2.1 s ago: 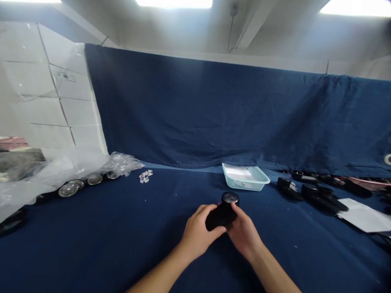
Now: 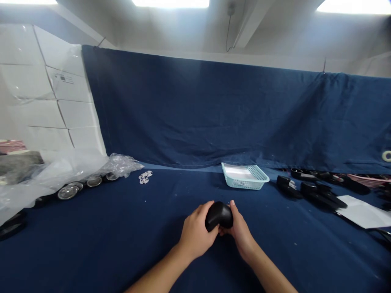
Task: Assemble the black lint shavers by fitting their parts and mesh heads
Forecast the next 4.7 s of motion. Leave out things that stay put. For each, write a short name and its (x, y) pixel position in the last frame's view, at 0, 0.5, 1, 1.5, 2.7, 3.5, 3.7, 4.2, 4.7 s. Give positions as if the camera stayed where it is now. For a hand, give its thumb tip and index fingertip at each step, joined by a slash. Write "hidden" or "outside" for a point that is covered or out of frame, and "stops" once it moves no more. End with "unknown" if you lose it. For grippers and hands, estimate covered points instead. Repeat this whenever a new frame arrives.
black lint shaver with mesh head: (219, 214) (224, 218) (222, 218) (222, 218) (215, 209) (210, 205) (211, 204) (213, 207) (229, 219)
left hand: (214, 224)/(215, 203) (213, 231)/(220, 205) (215, 230)/(219, 205) (216, 229)/(219, 205) (215, 221)/(214, 205) (212, 215)/(209, 209) (211, 214)/(210, 205) (211, 217)/(210, 199) (222, 236)/(220, 205)
right hand: (229, 200)/(219, 211) (231, 203)/(228, 218) (230, 205)/(227, 224) (230, 205)/(228, 227) (232, 202)/(223, 196) (219, 208)/(220, 200) (220, 208)/(221, 198) (227, 206)/(222, 200) (246, 210)/(233, 209)

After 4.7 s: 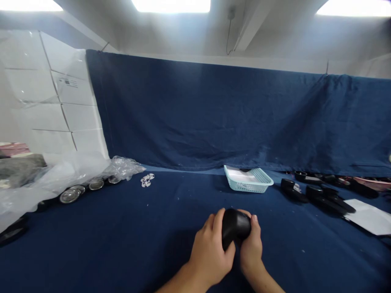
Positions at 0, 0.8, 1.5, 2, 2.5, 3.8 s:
black lint shaver with mesh head: (235, 224) (229, 222) (223, 220) (224, 223) (226, 225) (219, 213)
left hand: (228, 242)/(225, 209) (225, 236)/(224, 209) (219, 229)/(221, 208) (224, 238)/(223, 208) (224, 254)/(222, 214) (217, 220)/(212, 216)
right hand: (252, 215)/(238, 214) (243, 212)/(236, 230) (237, 209)/(227, 233) (237, 210)/(230, 224) unknown

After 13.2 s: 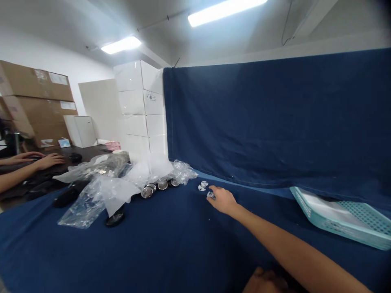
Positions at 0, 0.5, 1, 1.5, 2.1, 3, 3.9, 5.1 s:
black lint shaver body: hidden (310, 283) outside outside stops
small white blade rotor: (210, 195) (372, 270) (369, 289) (354, 290) outside outside outside (346, 292)
right hand: (209, 197)/(210, 190) (373, 262)/(354, 252) outside/(378, 291) outside outside/(355, 292) outside outside/(347, 291) outside/(350, 291)

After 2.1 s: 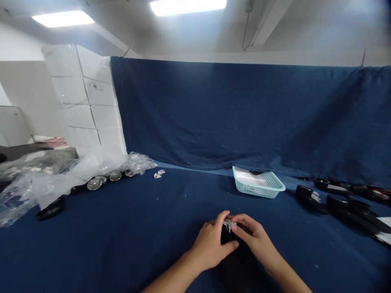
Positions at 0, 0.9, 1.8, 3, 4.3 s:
left hand: (237, 247)/(230, 212) (231, 244)/(229, 226) (230, 240)/(228, 226) (228, 239)/(228, 223) (230, 242)/(229, 229)
right hand: (234, 225)/(231, 223) (234, 231)/(229, 225) (235, 236)/(226, 224) stops

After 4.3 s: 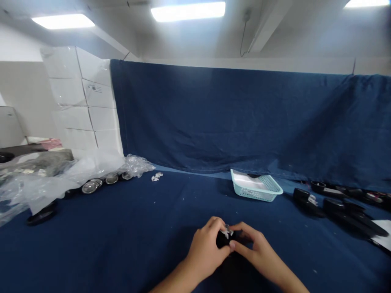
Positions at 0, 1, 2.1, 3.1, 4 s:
left hand: (229, 247)/(227, 234) (228, 246)/(227, 229) (226, 248)/(229, 232) (233, 252)/(230, 224) (235, 254)/(229, 223)

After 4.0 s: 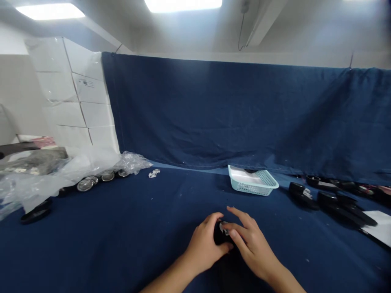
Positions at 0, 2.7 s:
black lint shaver body: (221, 234) (226, 247)
left hand: (231, 247)/(225, 217) (234, 269)/(231, 233)
right hand: (231, 232)/(223, 228) (162, 188)/(156, 182)

